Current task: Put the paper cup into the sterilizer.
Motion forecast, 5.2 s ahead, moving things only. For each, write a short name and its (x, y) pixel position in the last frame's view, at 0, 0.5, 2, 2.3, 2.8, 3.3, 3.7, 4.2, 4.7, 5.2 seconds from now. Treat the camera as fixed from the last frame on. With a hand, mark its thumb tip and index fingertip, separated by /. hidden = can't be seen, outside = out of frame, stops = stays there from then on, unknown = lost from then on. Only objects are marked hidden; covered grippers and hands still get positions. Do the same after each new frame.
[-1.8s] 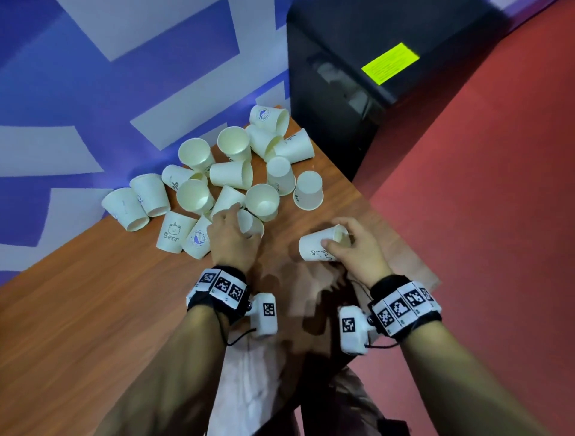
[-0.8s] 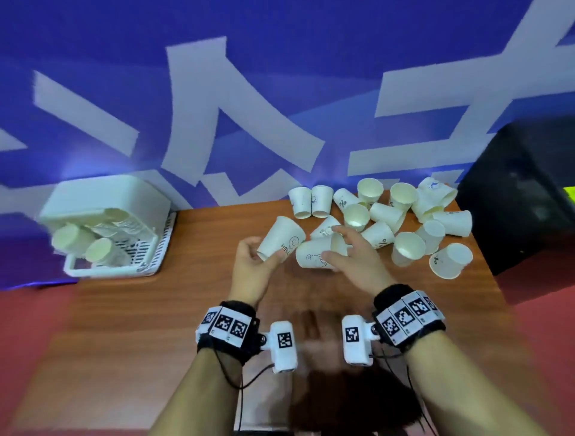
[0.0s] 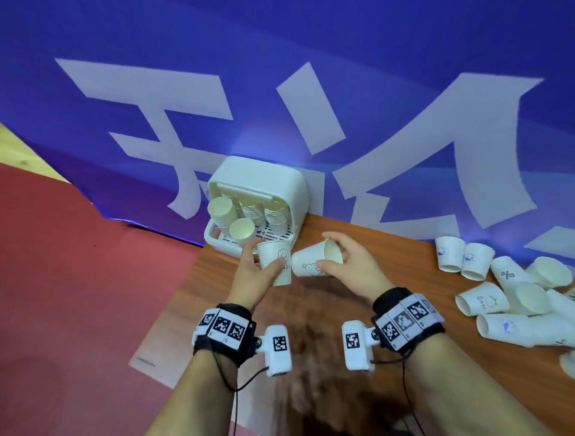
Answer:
white paper cup with animal doodle: (316, 259) (273, 232) (269, 224) (269, 224) (260, 222) (243, 224) (239, 224) (240, 228) stops
white paper cup with smiley doodle: (274, 259) (224, 228) (242, 226) (243, 227) (238, 225) (230, 227) hidden hidden hidden hidden
left hand: (286, 258)/(266, 239) (238, 239)/(222, 219) (250, 237)/(239, 220) (250, 239)/(237, 221) (246, 240)/(234, 221) (211, 239)/(209, 231) (209, 240)/(208, 231) (206, 243)/(206, 233) (226, 241)/(227, 230) (374, 272)/(377, 256)
right hand: (316, 264)/(320, 236) (271, 238)/(282, 212) (267, 235)/(277, 208) (267, 235)/(277, 209) (257, 229)/(271, 205) (236, 233)/(245, 208) (233, 233)/(240, 212) (232, 237)/(241, 217) (257, 230)/(263, 217) (419, 271)/(420, 257)

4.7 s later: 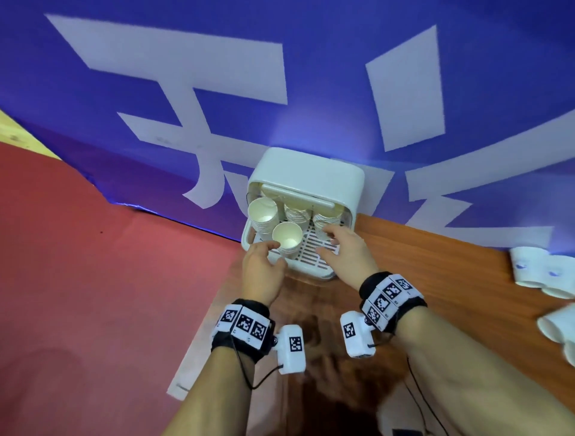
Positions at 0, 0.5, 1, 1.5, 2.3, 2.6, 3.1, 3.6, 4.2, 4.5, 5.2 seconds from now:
white paper cup with small black marking: hidden outside outside outside outside outside outside outside (542, 330) (438, 292) (330, 243)
white paper cup: hidden outside outside outside outside outside outside outside (556, 331) (423, 283) (271, 234)
left hand: (280, 259)/(278, 244) (486, 313)/(488, 292) outside outside outside outside outside outside outside/(545, 300) (451, 300)/(411, 257) (286, 247)/(264, 217)
right hand: (318, 247)/(322, 228) (552, 317)/(547, 296) outside outside outside outside outside outside outside (474, 293)/(484, 290) (333, 249)/(336, 212)

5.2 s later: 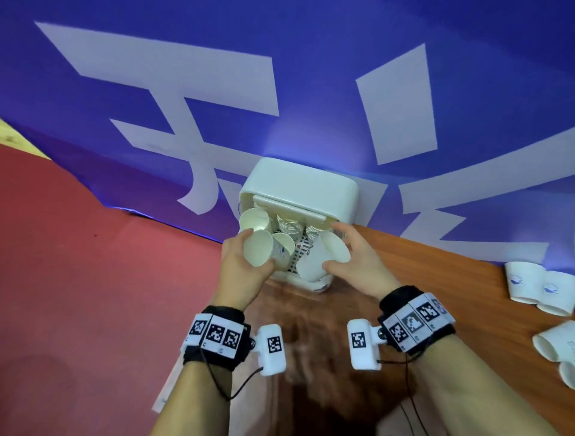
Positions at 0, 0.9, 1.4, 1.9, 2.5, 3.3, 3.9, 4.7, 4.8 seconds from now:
white paper cup with small black marking: (322, 256) (324, 246) (328, 247) (321, 247) (285, 245) (283, 247) (281, 247) stops
white paper cup: (261, 248) (278, 241) (283, 244) (281, 247) (268, 247) hidden hidden hidden hidden
left hand: (276, 263)/(254, 230) (290, 252)/(273, 225) (294, 257)/(275, 231) (290, 259)/(273, 235) (246, 265)/(243, 251) (240, 258)/(239, 245) (238, 266)/(238, 249) (545, 340)/(546, 316) outside
right hand: (323, 265)/(328, 226) (319, 257)/(326, 223) (329, 264)/(334, 225) (317, 262)/(328, 223) (276, 260)/(284, 224) (271, 260)/(283, 232) (273, 260)/(286, 234) outside outside

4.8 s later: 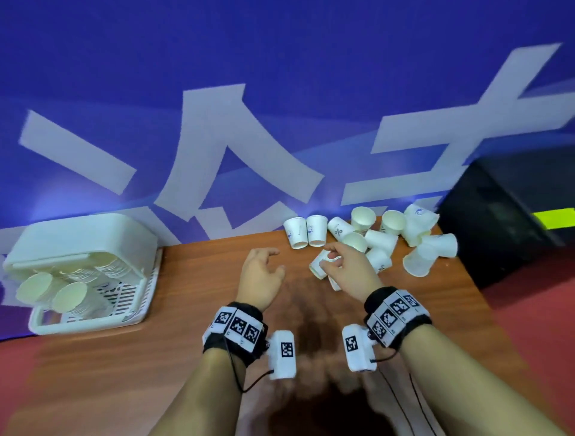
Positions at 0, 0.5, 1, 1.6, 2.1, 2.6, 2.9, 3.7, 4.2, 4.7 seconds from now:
white paper cup with black lettering: (378, 260) (378, 260) (374, 260) (400, 258) (398, 253) (367, 248) (317, 247) (112, 283) (73, 287) (80, 280)
white paper cup with blue logo: (349, 277) (349, 277) (346, 277) (352, 277) (354, 276) (317, 262) (268, 268) (73, 307) (34, 304) (45, 295)
left hand: (282, 266)/(280, 251) (351, 267)/(347, 251) (346, 272)/(343, 258) (364, 281)/(365, 259) (367, 284)/(364, 262) (339, 271)/(317, 255) (283, 278)/(261, 255) (71, 317)/(47, 299) (37, 311)/(14, 296) (47, 302)/(22, 286)
right hand: (320, 261)/(322, 248) (399, 263)/(400, 253) (383, 259)/(384, 257) (410, 253)/(426, 269) (410, 245)/(409, 259) (377, 243)/(380, 236) (327, 246)/(334, 219) (119, 288)/(123, 259) (79, 297)/(82, 266) (84, 292)/(87, 259)

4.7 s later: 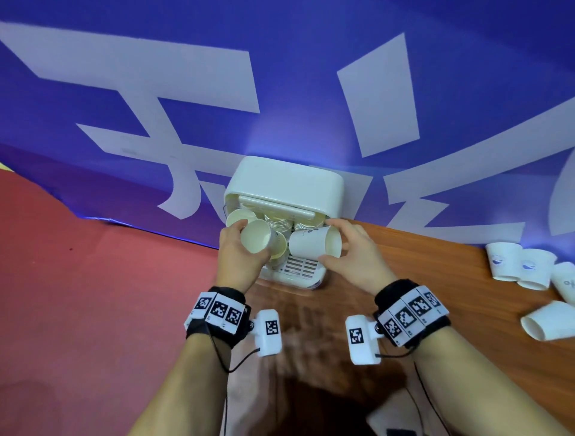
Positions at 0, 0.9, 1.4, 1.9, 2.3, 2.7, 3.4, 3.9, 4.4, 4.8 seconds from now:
white paper cup with black lettering: (315, 244) (309, 241) (283, 239) (266, 245) (268, 246) stops
white paper cup with blue logo: (259, 237) (273, 245) (265, 248) hidden hidden hidden hidden hidden hidden hidden
left hand: (269, 249)/(248, 223) (282, 255)/(263, 232) (252, 263)/(245, 244) (228, 268)/(224, 251) (227, 265)/(224, 251) (229, 269)/(227, 253) (412, 285)/(414, 267) outside outside outside
right hand: (321, 260)/(325, 222) (311, 256)/(319, 220) (280, 255)/(288, 218) (261, 259)/(265, 231) (261, 259)/(267, 232) (261, 260)/(268, 232) (478, 298)/(477, 279) outside outside outside

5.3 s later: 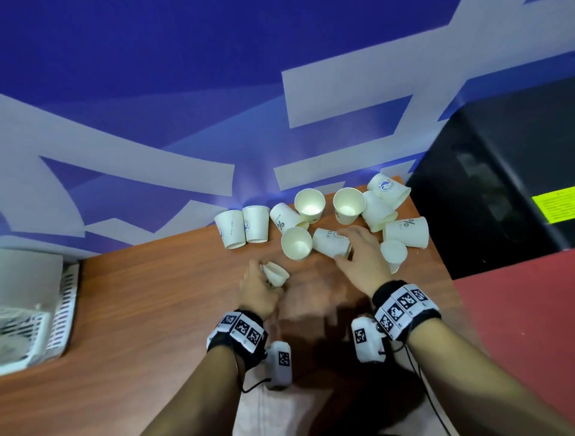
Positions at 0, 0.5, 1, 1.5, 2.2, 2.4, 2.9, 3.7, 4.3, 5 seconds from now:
white paper cup with deer drawing: (275, 273) (247, 278) (248, 278) (227, 289) (84, 344) (27, 356) outside outside outside hidden
white paper cup with percent marking: (331, 243) (329, 244) (333, 233) (300, 234) (117, 308) (45, 327) outside outside outside outside
left hand: (286, 289)/(269, 266) (261, 289)/(232, 270) (260, 291)/(238, 268) (228, 312)/(200, 287) (43, 403)/(5, 361) outside outside outside outside outside
right hand: (339, 255)/(338, 232) (333, 264)/(333, 233) (333, 252)/(345, 220) (303, 261)/(316, 224) (86, 353)/(103, 293) outside/(10, 311) outside outside outside outside

